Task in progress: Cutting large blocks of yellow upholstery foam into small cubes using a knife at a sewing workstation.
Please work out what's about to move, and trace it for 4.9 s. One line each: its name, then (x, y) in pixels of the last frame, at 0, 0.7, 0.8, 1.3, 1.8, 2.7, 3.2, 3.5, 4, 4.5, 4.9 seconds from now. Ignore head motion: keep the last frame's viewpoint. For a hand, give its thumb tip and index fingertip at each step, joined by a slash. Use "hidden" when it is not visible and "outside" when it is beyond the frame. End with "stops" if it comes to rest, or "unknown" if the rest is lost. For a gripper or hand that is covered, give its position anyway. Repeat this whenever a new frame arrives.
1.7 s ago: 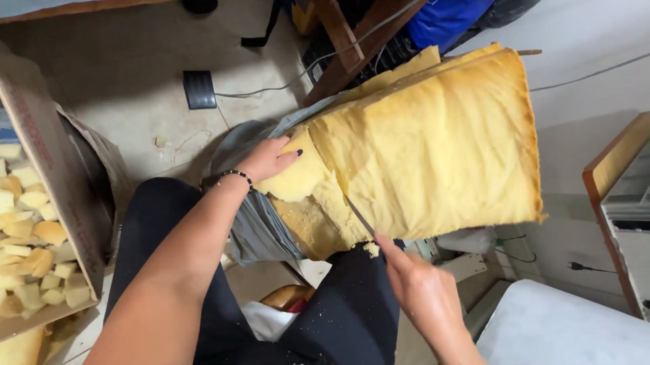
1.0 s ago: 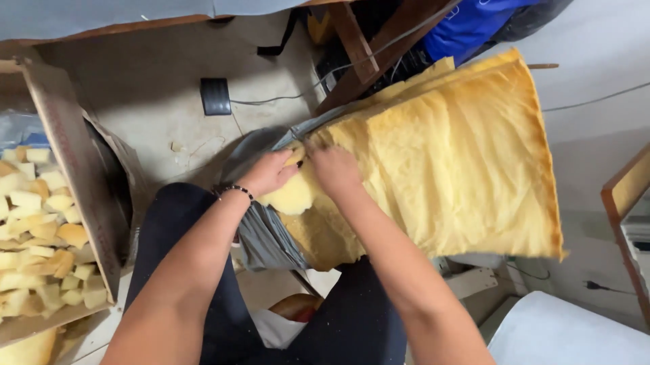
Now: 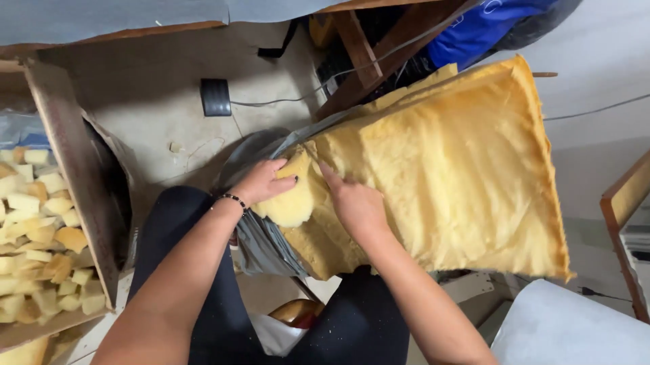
knife: (316, 160) (336, 251) (348, 258) (303, 159) (331, 245) (312, 177) (337, 273) (311, 182) (301, 171) (320, 287) (360, 236)
small yellow foam scrap: (288, 198) (294, 200) (293, 200) (286, 203) (295, 203) (285, 198) (284, 200) (276, 204) (274, 204) (278, 207) (262, 210)
left hand: (296, 180)/(284, 174) (299, 179)/(289, 175) (297, 178)/(287, 167) (294, 190)/(287, 170) (298, 187)/(295, 166) (284, 179)/(286, 170) (284, 181)/(282, 169) (281, 196)/(276, 171) (280, 196)/(278, 171) (275, 191)/(273, 173) (277, 202)/(259, 199)
right hand: (335, 188)/(322, 169) (355, 297)/(344, 262) (365, 302)/(357, 269) (321, 185)/(308, 169) (345, 283)/(335, 247) (333, 203)/(315, 173) (362, 315)/(349, 284) (332, 226)/(321, 198) (316, 203)/(305, 180) (340, 321)/(331, 290) (370, 252)/(374, 246)

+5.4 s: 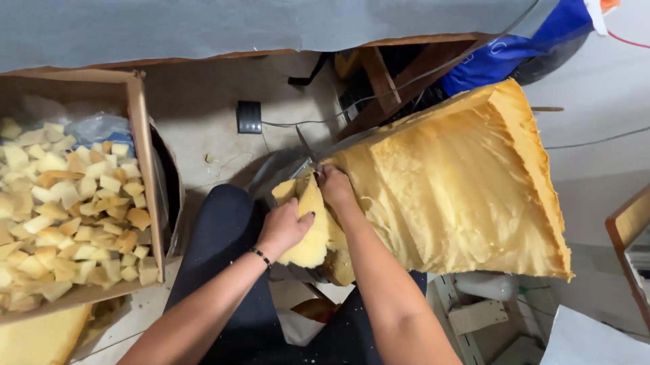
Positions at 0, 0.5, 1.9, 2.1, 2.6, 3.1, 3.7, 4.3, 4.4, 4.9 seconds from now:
knife: (309, 152) (300, 159) (353, 275) (358, 212) (324, 239) (299, 183) (340, 231) (312, 252) (320, 264) (348, 172)
large yellow foam block: (445, 188) (438, 184) (442, 207) (449, 207) (451, 211) (454, 208) (453, 208) (460, 222) (437, 197) (437, 197)
small yellow foam scrap: (307, 225) (295, 245) (288, 243) (287, 241) (287, 242) (284, 243) (277, 249) (269, 270) (257, 314) (68, 265)
left hand: (316, 216)/(299, 210) (297, 241)/(286, 242) (281, 236)/(269, 240) (280, 236)/(270, 235) (281, 239)/(273, 229) (283, 236)/(272, 231) (272, 249)/(260, 252) (267, 272)/(256, 273) (260, 294)/(257, 284) (66, 316)/(40, 276)
right hand: (318, 175)/(322, 177) (306, 177)/(312, 179) (366, 281)/(357, 267) (364, 243)/(354, 222) (337, 273)/(326, 246) (314, 215)/(305, 192) (356, 276)/(345, 242) (331, 289)/(319, 260) (334, 299)/(327, 269) (364, 189)/(366, 187)

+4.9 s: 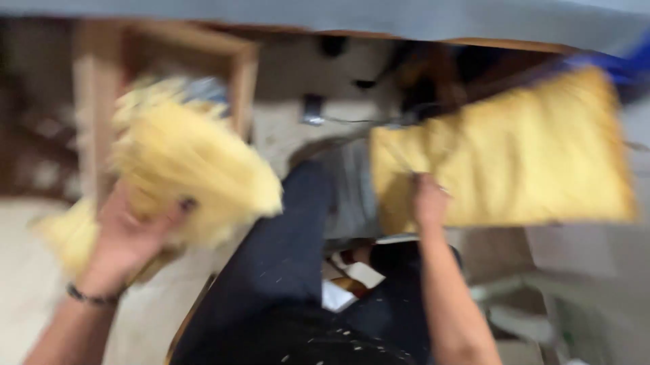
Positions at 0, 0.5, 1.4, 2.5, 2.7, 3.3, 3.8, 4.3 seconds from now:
knife: (404, 165) (411, 151) (391, 167) (418, 273) (555, 325) (451, 170) (413, 174) (441, 170)
large yellow foam block: (498, 162) (498, 162) (498, 162) (513, 189) (508, 188) (524, 207) (539, 197) (506, 176)
small yellow foam scrap: (193, 172) (39, 321) hidden hidden hidden hidden hidden hidden
square yellow foam slab: hidden hidden hidden (432, 128) (393, 149) (377, 179) (355, 177) (348, 166)
left hand: (187, 208)/(173, 176) (47, 324)/(34, 337) (188, 215)/(187, 206) (413, 212)/(409, 182) (394, 228)/(386, 196) (373, 256)/(368, 240) (449, 152)/(460, 135) (432, 160)/(419, 118)
right hand: (418, 183)/(419, 182) (421, 176)/(424, 175) (400, 185)/(402, 184) (417, 279)/(418, 278) (509, 312)/(517, 307) (439, 193)/(432, 200) (407, 184)/(407, 181) (425, 179)/(417, 177)

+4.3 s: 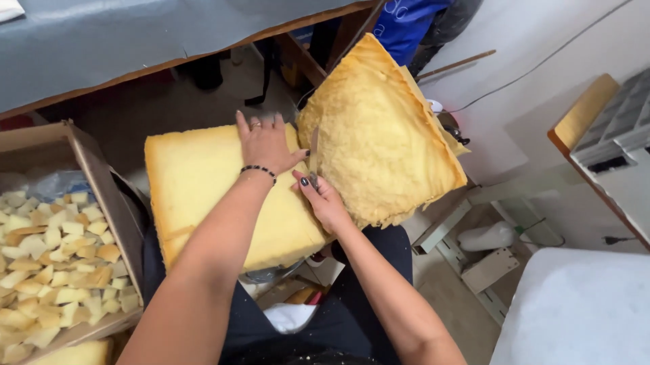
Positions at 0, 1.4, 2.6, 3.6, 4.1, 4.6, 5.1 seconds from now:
knife: (314, 160) (299, 171) (304, 190) (322, 210) (310, 186) (336, 201) (306, 197)
large yellow foam block: (376, 137) (386, 158) (381, 167) (380, 152) (350, 122) (370, 134) (370, 143)
square yellow foam slab: (232, 198) (277, 253) (273, 260) (262, 256) (261, 247) (262, 266) (249, 274)
left hand: (307, 154)/(277, 122) (290, 178)/(283, 182) (283, 188)/(285, 187) (276, 195)/(260, 181) (284, 207)/(262, 198) (267, 225)/(263, 204) (268, 252)/(272, 252)
right hand: (303, 176)/(297, 177) (322, 193)/(310, 181) (320, 209)/(310, 195) (342, 224)/(331, 215) (328, 207)/(323, 199) (352, 219)/(347, 213) (318, 211)/(312, 204)

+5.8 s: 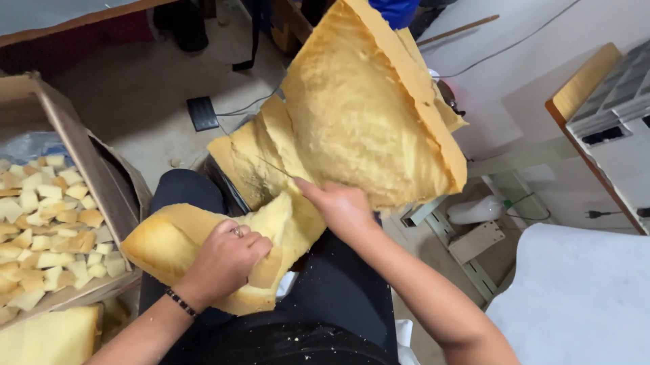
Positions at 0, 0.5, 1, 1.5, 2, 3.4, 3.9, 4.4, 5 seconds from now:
knife: (280, 170) (337, 224) (275, 200) (317, 226) (322, 240) (295, 184) (295, 162) stops
large yellow foam block: (357, 120) (352, 122) (363, 130) (354, 131) (356, 146) (350, 109) (347, 94) stops
square yellow foam slab: (229, 251) (227, 250) (223, 255) (220, 266) (216, 266) (195, 270) (47, 194) (35, 285) (29, 338)
left hand: (254, 247)/(258, 253) (214, 245)/(226, 261) (219, 273)/(223, 281) (194, 291)/(210, 299) (199, 285)/(200, 298) (215, 287)/(222, 297) (56, 311)/(52, 347) unknown
right hand: (328, 198)/(308, 186) (367, 248)/(355, 233) (312, 215)/(288, 204) (359, 256)/(339, 238) (370, 258)/(338, 245) (329, 208)/(310, 191) (320, 195)/(308, 175) (317, 192)/(310, 174) (311, 189)/(309, 172)

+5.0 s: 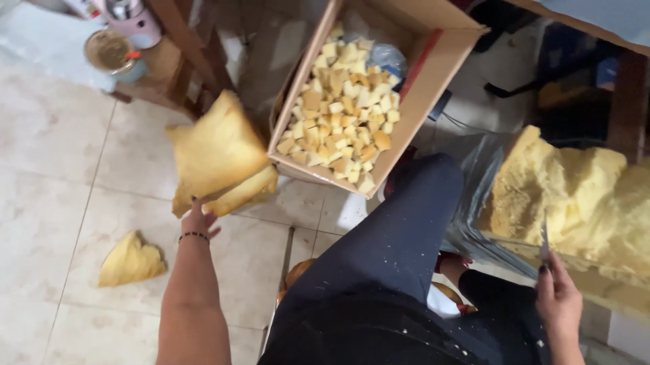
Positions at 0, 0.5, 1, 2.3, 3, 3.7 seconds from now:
knife: (544, 241) (529, 232) hidden outside outside outside
large yellow foam block: (579, 203) (579, 203) (546, 141) (505, 181) (522, 223) (532, 243)
left hand: (196, 194)/(203, 209) (368, 191)/(375, 188) (627, 272)/(643, 205) (591, 348)/(574, 324) outside outside
right hand: (545, 271)/(550, 255) (527, 267)/(529, 245) (500, 256)/(493, 250) outside outside outside

